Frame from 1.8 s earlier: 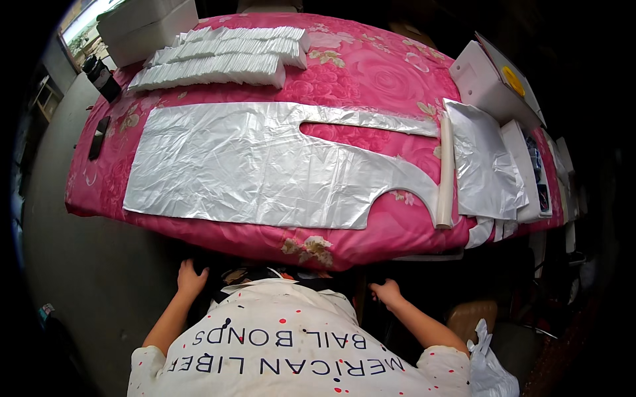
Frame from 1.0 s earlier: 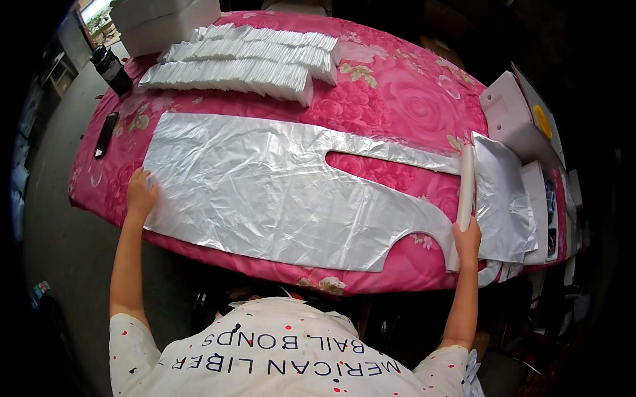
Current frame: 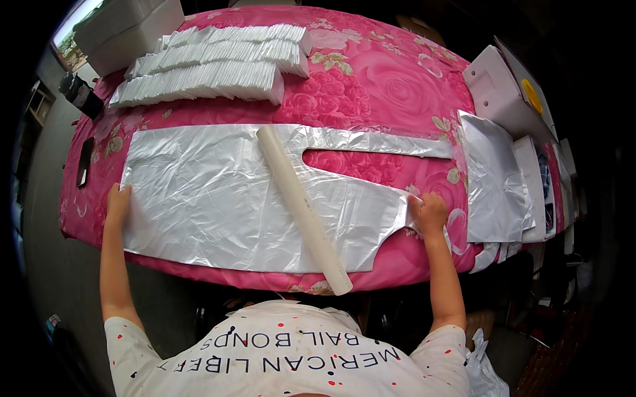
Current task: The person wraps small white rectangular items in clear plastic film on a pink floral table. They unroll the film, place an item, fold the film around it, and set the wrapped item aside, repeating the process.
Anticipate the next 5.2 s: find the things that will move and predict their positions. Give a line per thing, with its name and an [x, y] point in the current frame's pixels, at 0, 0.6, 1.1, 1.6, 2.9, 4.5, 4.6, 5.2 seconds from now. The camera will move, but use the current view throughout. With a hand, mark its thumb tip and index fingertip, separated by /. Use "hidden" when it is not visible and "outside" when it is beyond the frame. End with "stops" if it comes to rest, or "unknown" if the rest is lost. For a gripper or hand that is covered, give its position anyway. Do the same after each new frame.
white plastic tube: [303, 208] [303, 208] [303, 208] [303, 208] [336, 210] [342, 217] stops
stack of flat plastic aprons: [268, 198] [311, 198] [301, 197] [299, 199] [307, 197] stops
left hand: [129, 186]/[123, 190] [157, 187]/[149, 189] [166, 153]/[167, 154] [164, 155]/[164, 155] [181, 154]/[169, 137] [352, 240]/[354, 199] [354, 240]/[356, 200] [358, 240]/[360, 203]
right hand: [407, 197]/[423, 203] [437, 164]/[451, 165] [326, 138]/[334, 130] [416, 181]/[418, 167] [334, 246]/[348, 203] [470, 222]/[476, 214] [471, 222]/[476, 215] [471, 223]/[473, 221]

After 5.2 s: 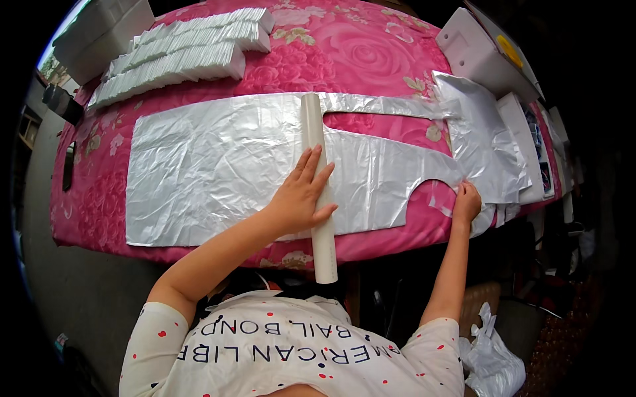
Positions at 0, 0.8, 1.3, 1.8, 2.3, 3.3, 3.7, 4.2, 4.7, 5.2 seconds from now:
thin translucent plastic apron: [283, 164] [284, 167] [286, 166] [288, 165] [279, 167] [238, 175] [231, 175] [231, 171] stops
left hand: [332, 207]/[330, 166] [329, 207]/[329, 168] [329, 206]/[330, 168] [330, 205]/[332, 169] [324, 165]/[331, 165] [190, 168]/[192, 173] [157, 174]/[158, 170] [303, 201]/[305, 167] stops
right hand: [461, 186]/[464, 185] [459, 196]/[468, 201] [445, 181]/[447, 183] [424, 165]/[424, 171] [339, 172]/[345, 172] [308, 262]/[334, 252] [311, 260]/[329, 256] [315, 260]/[332, 259] [328, 107]/[319, 121] [388, 105]/[383, 100]

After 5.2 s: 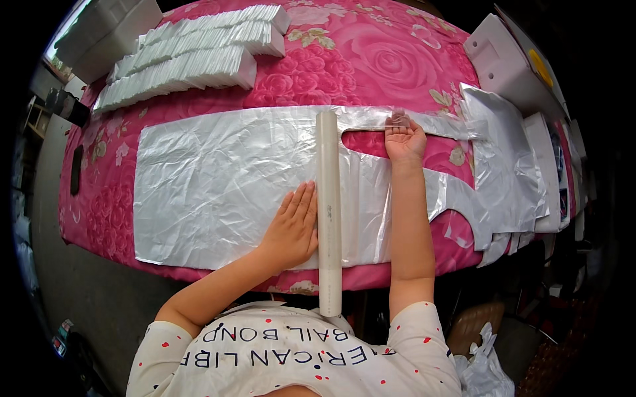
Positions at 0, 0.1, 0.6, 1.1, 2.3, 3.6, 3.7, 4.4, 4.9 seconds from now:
white plastic tube: [329, 210] [329, 210] [329, 210] [329, 210] [268, 209] [171, 215] [155, 210] [199, 186] [248, 251]
thin translucent plastic apron: [241, 186] [243, 185] [241, 188] [241, 181] [219, 191] [176, 204] [172, 200] [206, 165] [260, 227]
left hand: [314, 229]/[314, 192] [314, 230]/[314, 193] [315, 232]/[316, 194] [322, 226]/[320, 193] [127, 154]/[143, 138] [156, 279]/[145, 260] [163, 277]/[139, 259] [193, 277]/[202, 244] [227, 305]/[232, 295]
right hand: [410, 119]/[405, 114] [431, 123]/[426, 115] [503, 117]/[501, 106] [179, 167]/[170, 155] [228, 273]/[214, 240] [146, 208]/[136, 188] [127, 195]/[119, 175] [158, 178]/[176, 157] [309, 136]/[306, 136]

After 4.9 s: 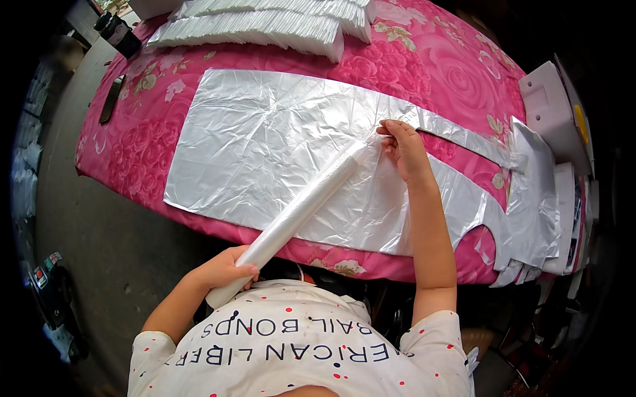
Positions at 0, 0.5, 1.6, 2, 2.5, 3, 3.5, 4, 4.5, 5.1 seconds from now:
white plastic tube: [291, 220] [287, 224] [265, 257] [321, 230] [334, 192] [335, 198] [377, 201] [375, 112] stops
thin translucent plastic apron: [313, 198] [305, 204] [392, 161] [368, 173] [358, 163] [353, 161] [354, 165] [350, 168] [343, 183] [339, 207]
left hand: [258, 272]/[263, 262] [256, 272]/[262, 265] [220, 307]/[230, 289] [252, 239]/[264, 213] [339, 275]/[360, 231] [328, 280]/[351, 238] [330, 277]/[349, 235] [323, 268]/[345, 244] [307, 264]/[322, 252] [316, 224]/[339, 195]
right hand: [385, 123]/[379, 123] [350, 148]/[353, 155] [445, 114]/[446, 119] [400, 106]/[401, 110] [377, 101]/[380, 103] [366, 223]/[361, 189] [412, 220]/[409, 189] [399, 135]/[391, 108] [356, 225]/[335, 204] [354, 216]/[343, 198]

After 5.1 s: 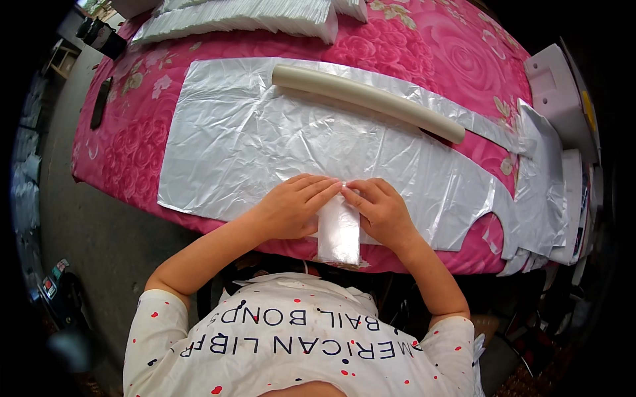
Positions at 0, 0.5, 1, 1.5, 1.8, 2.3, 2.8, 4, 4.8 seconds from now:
thin translucent plastic apron: [341, 198] [342, 194] [352, 150] [349, 152] [349, 187] [363, 151] [350, 199] [364, 167] [272, 249]
left hand: [317, 217]/[340, 187] [321, 206]/[331, 189] [346, 206]/[349, 163] [332, 182]/[346, 153] [325, 210]/[347, 188] [338, 165]/[332, 140] [323, 192]/[343, 168] [371, 195]/[354, 129] [263, 265]/[264, 266]
right hand: [357, 207]/[344, 189] [357, 204]/[352, 192] [356, 167]/[360, 173] [368, 169]/[358, 146] [365, 192]/[356, 181] [369, 163]/[370, 172] [364, 194]/[360, 186] [377, 180]/[390, 166] [267, 253]/[264, 240]

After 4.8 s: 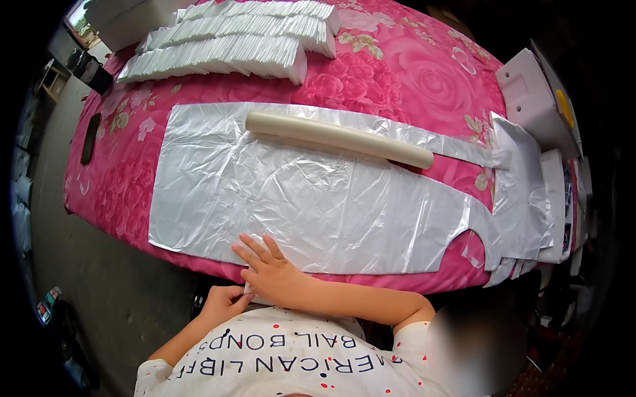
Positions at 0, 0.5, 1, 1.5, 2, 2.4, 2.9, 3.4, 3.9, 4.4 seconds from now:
white plastic tube: [343, 137] [343, 137] [351, 155] [368, 214] [376, 222] [374, 223] [373, 224] [381, 226] [379, 222] [373, 222]
thin translucent plastic apron: [256, 283] [366, 65] stops
thin translucent plastic apron: hidden hidden hidden hidden hidden hidden [325, 185] [336, 193] [320, 195] [282, 187]
left hand: [250, 297]/[251, 298] [260, 284]/[263, 272] [277, 267]/[286, 252] [369, 251]/[376, 213] [375, 265]/[380, 236] [373, 266]/[379, 237] [372, 266]/[378, 236] [399, 265]/[408, 231] [349, 212]/[349, 216] [216, 194]/[221, 185]
right hand: [252, 286]/[248, 274] [378, 65]/[376, 68] [378, 195]/[384, 164] [451, 228]/[465, 209] [494, 243]/[498, 238] [493, 241]/[500, 236] [494, 243]/[499, 246] [462, 232]/[463, 230] [343, 289]/[354, 267] [366, 280]/[381, 266]

